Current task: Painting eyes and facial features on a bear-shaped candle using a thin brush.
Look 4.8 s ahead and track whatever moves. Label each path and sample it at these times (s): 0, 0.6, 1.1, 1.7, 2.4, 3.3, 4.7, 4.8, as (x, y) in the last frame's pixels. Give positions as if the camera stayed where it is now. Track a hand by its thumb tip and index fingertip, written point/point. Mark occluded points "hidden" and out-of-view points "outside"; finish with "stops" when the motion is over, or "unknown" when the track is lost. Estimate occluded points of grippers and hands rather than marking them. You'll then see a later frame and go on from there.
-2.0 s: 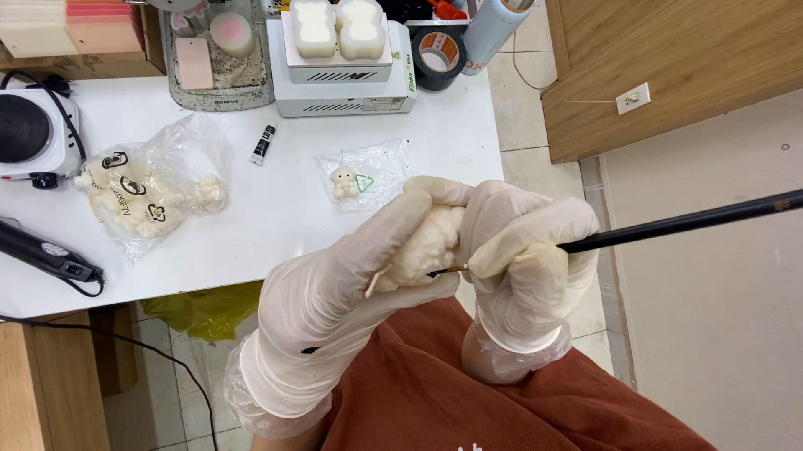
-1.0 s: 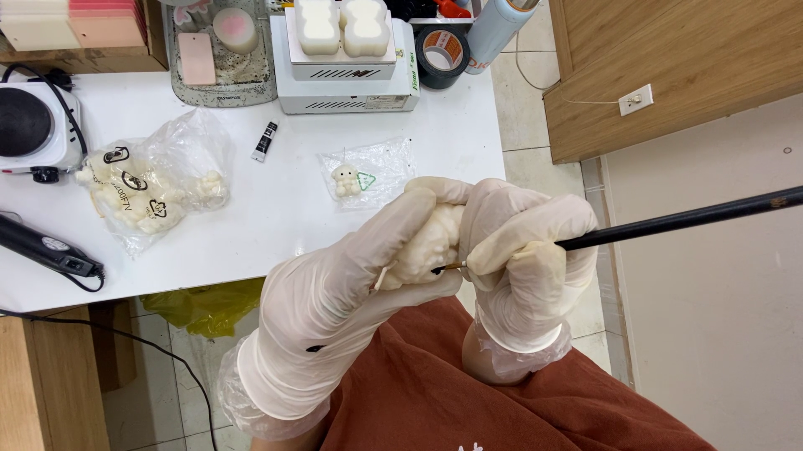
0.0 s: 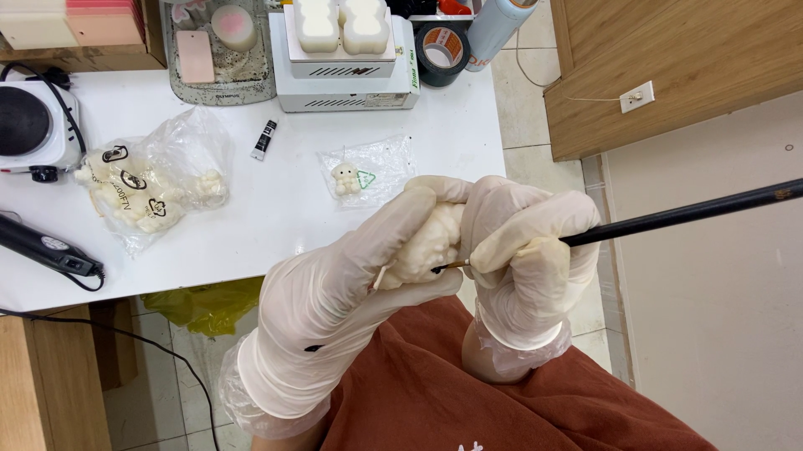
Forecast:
white bear-shaped candle: (425, 246) (429, 246) (438, 204) (436, 198) (348, 171) (406, 202) (414, 222) (414, 222)
thin black paintbrush: (652, 220) (659, 208) (710, 199) (604, 149) (577, 156) (648, 198) (652, 239) (651, 239)
left hand: (467, 292)/(480, 205) (464, 290)/(467, 209) (469, 247)/(400, 162) (465, 246)/(408, 143) (278, 160)/(374, 132) (358, 209)/(392, 153) (380, 247)/(414, 188) (379, 244)/(414, 186)
right hand: (522, 229)/(502, 257) (537, 219)/(524, 250) (628, 192)/(555, 223) (579, 138)/(534, 159) (555, 144)/(503, 180) (578, 187)/(521, 214) (573, 228)/(522, 248) (570, 224)/(519, 248)

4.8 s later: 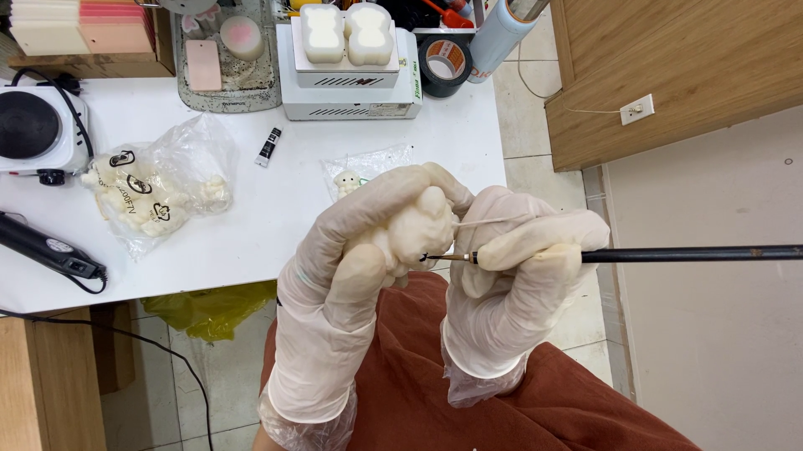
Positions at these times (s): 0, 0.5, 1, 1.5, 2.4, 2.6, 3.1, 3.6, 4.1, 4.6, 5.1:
white bear-shaped candle: (408, 234) (408, 235) (408, 237) (412, 241) (383, 224) (381, 240) (382, 259) (381, 270) (368, 270) stops
thin black paintbrush: (634, 254) (634, 254) (635, 252) (641, 250) (609, 244) (679, 232) (607, 214) (578, 211) (567, 200) (548, 190) (542, 193)
left hand: (373, 255)/(409, 199) (374, 255)/(410, 203) (380, 255)/(408, 202) (380, 265)/(411, 205) (359, 175)/(406, 189) (437, 293)/(390, 177) (422, 297)/(397, 213) (424, 300)/(395, 228) (411, 303)/(434, 222) (394, 285)/(415, 232) (393, 288)/(401, 255)
right hand: (557, 238)/(509, 259) (557, 236)/(507, 257) (536, 236)/(500, 264) (557, 241)/(510, 257) (571, 238)/(548, 223) (605, 200)/(590, 220) (525, 206)/(515, 223) (491, 215)/(486, 239) (475, 208)/(475, 230) (473, 219)/(459, 229) (465, 234)/(450, 235)

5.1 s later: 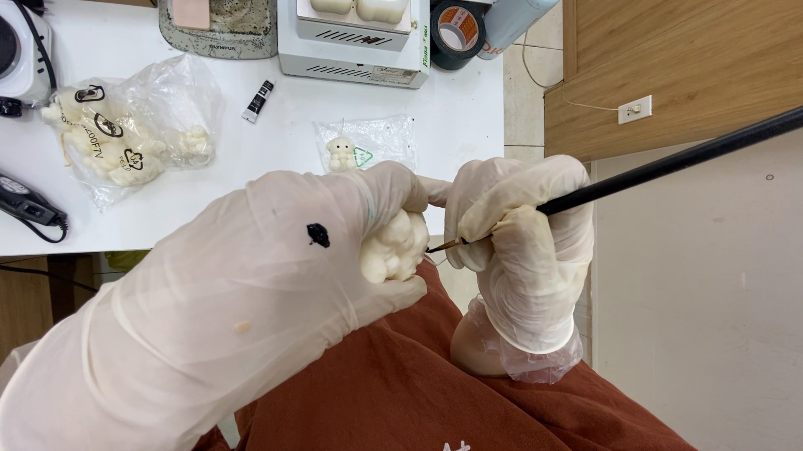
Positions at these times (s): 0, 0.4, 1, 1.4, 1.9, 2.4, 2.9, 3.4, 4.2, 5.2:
white bear-shaped candle: (394, 247) (395, 250) (394, 251) (395, 251) (396, 252) (396, 252) (397, 248) (440, 224) (457, 238) (464, 235)
thin black paintbrush: (627, 179) (626, 185) (624, 183) (625, 183) (628, 184) (627, 181) (660, 166) (762, 256) (734, 232) (733, 221)
left hand: (420, 270)/(427, 234) (416, 276)/(428, 232) (418, 273)/(424, 252) (414, 278)/(430, 253) (420, 278)/(440, 243) (417, 276)/(431, 247) (432, 280)/(472, 214) (474, 276)/(459, 157) (491, 274)/(488, 181) (495, 279)/(498, 183)
right hand: (527, 217)/(498, 217) (522, 218)/(490, 226) (512, 217)/(485, 232) (515, 216)/(488, 228) (522, 213)/(488, 234) (521, 209)/(485, 242) (575, 189)/(538, 216) (713, 240)/(644, 244) (622, 245)/(566, 236) (619, 235)/(574, 220)

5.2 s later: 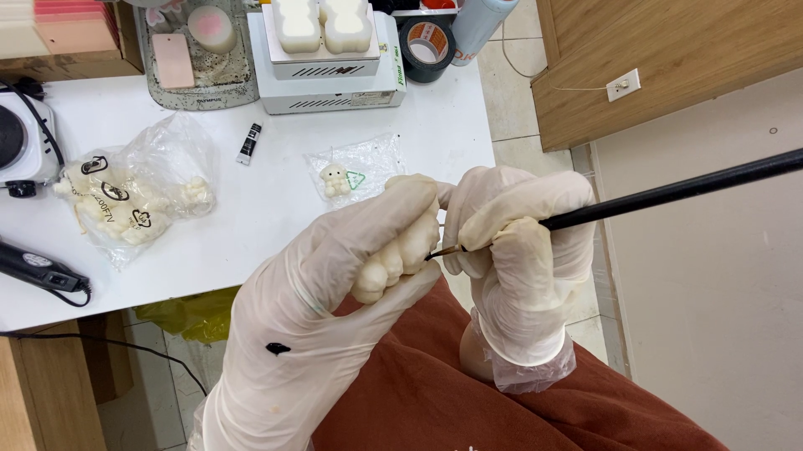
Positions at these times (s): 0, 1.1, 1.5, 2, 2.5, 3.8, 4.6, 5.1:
white bear-shaped candle: (399, 253) (395, 252) (407, 212) (425, 200) (427, 212) (436, 213) (420, 242) (420, 240)
thin black paintbrush: (627, 204) (633, 170) (658, 169) (628, 211) (650, 199) (685, 219) (668, 314) (665, 316)
left hand: (441, 288)/(416, 201) (438, 291)/(408, 191) (430, 264)/(399, 157) (389, 212)/(406, 155) (445, 243)/(399, 148) (439, 247)/(380, 132) (444, 277)/(370, 170) (448, 274)/(377, 173)
right hand: (526, 234)/(497, 223) (550, 182)/(524, 210) (607, 181)/(547, 207) (589, 191)/(538, 192) (609, 185)/(563, 188) (612, 212)/(544, 209) (575, 257)/(535, 254) (575, 261)/(537, 249)

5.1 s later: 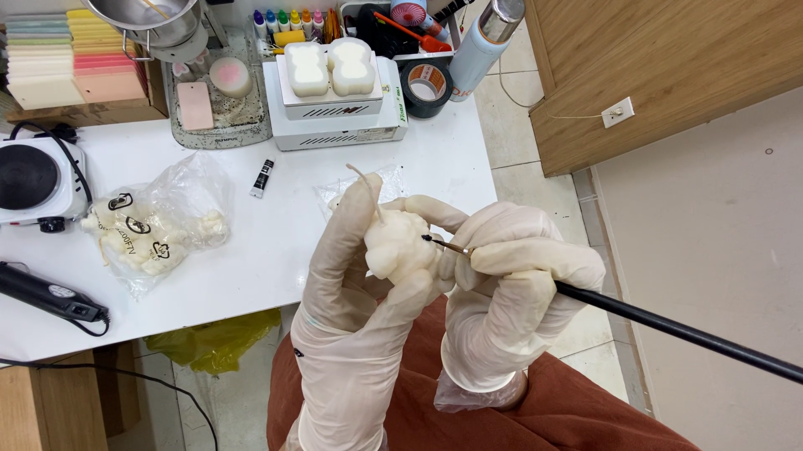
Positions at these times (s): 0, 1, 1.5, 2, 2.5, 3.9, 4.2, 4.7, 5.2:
white bear-shaped candle: (404, 247) (406, 247) (408, 248) (409, 248) (408, 247) (389, 257) (367, 263) (369, 264) (378, 239)
thin black paintbrush: (615, 306) (617, 301) (625, 301) (631, 301) (630, 300) (610, 236) (572, 231) (548, 215) (541, 188)
left hand: (429, 277)/(365, 189) (428, 278)/(362, 186) (430, 282)/(365, 186) (428, 284)/(367, 198) (429, 279)/(365, 193) (341, 241)/(392, 191) (317, 240)/(388, 221) (317, 230)/(405, 226) (355, 211)/(388, 222)
right hand: (534, 260)/(505, 251) (528, 255)/(498, 256) (532, 256)/(501, 257) (531, 255)/(497, 258) (530, 254)/(494, 259) (547, 235)/(500, 243) (506, 240)/(476, 254) (466, 225)/(454, 240) (447, 204)/(440, 234)

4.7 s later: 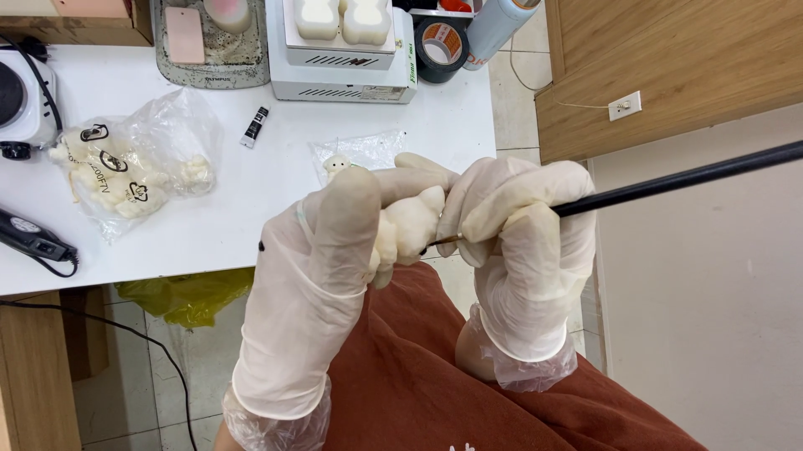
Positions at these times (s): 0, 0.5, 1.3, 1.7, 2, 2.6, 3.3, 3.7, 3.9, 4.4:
white bear-shaped candle: (401, 232) (407, 205) (404, 208) (406, 208) (406, 207) (407, 209) (406, 209) (404, 209) (402, 211) (394, 191)
thin black paintbrush: (627, 193) (616, 162) (621, 165) (621, 164) (622, 162) (623, 160) (623, 158) (625, 154) (629, 154) (683, 205)
left hand: (354, 181)/(439, 193) (389, 168)/(415, 189) (386, 166)/(412, 184) (389, 166)/(415, 186) (387, 166)/(411, 176) (386, 164)/(413, 174) (387, 159)/(417, 174) (387, 149)/(417, 172) (384, 148)/(420, 177) (330, 154)/(407, 115)
right hand: (521, 197)/(502, 214) (495, 172)/(481, 206) (489, 176)/(474, 210) (485, 177)/(473, 210) (487, 177)/(474, 210) (489, 174)/(474, 208) (488, 173)/(475, 206) (494, 175)/(479, 209) (496, 172)/(482, 210) (588, 189)/(536, 213)

